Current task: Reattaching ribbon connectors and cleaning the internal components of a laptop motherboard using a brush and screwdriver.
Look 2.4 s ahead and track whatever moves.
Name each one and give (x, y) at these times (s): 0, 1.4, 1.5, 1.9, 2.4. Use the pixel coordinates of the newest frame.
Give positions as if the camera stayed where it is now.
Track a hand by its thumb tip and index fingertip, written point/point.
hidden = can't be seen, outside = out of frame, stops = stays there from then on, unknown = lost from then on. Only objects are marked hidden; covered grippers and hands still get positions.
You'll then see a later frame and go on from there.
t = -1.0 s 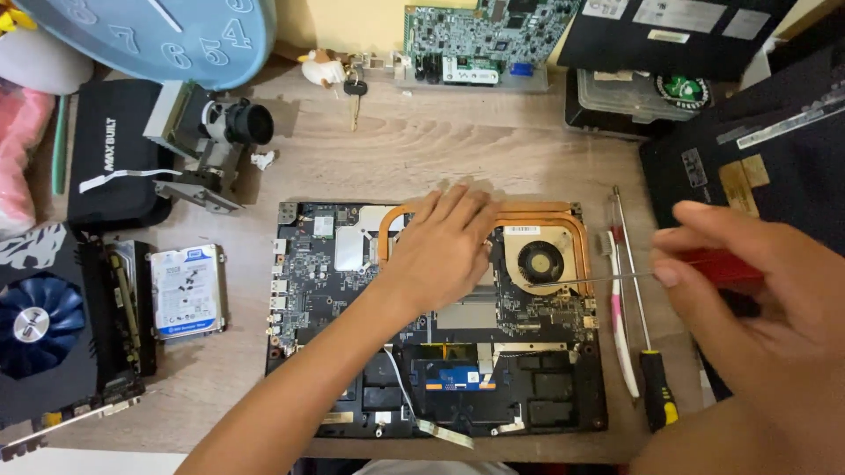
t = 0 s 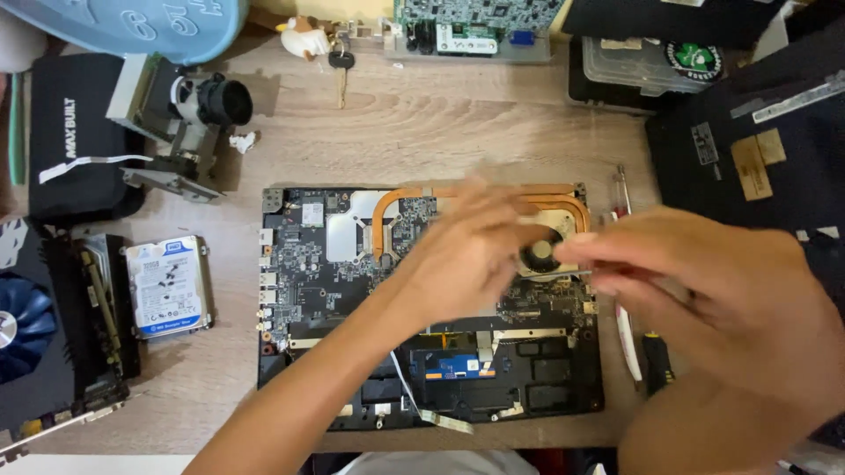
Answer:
red-handled screwdriver: (610, 268) (636, 248) (628, 260) (620, 259) (637, 261)
left hand: (499, 241)/(541, 242) (577, 275)/(574, 269) (578, 280)/(581, 276) (586, 286)/(566, 282) (604, 291)/(587, 280)
right hand: (602, 279)/(570, 246) (614, 263)/(590, 218) (618, 281)/(579, 221) (609, 282)/(580, 229) (624, 276)/(598, 228)

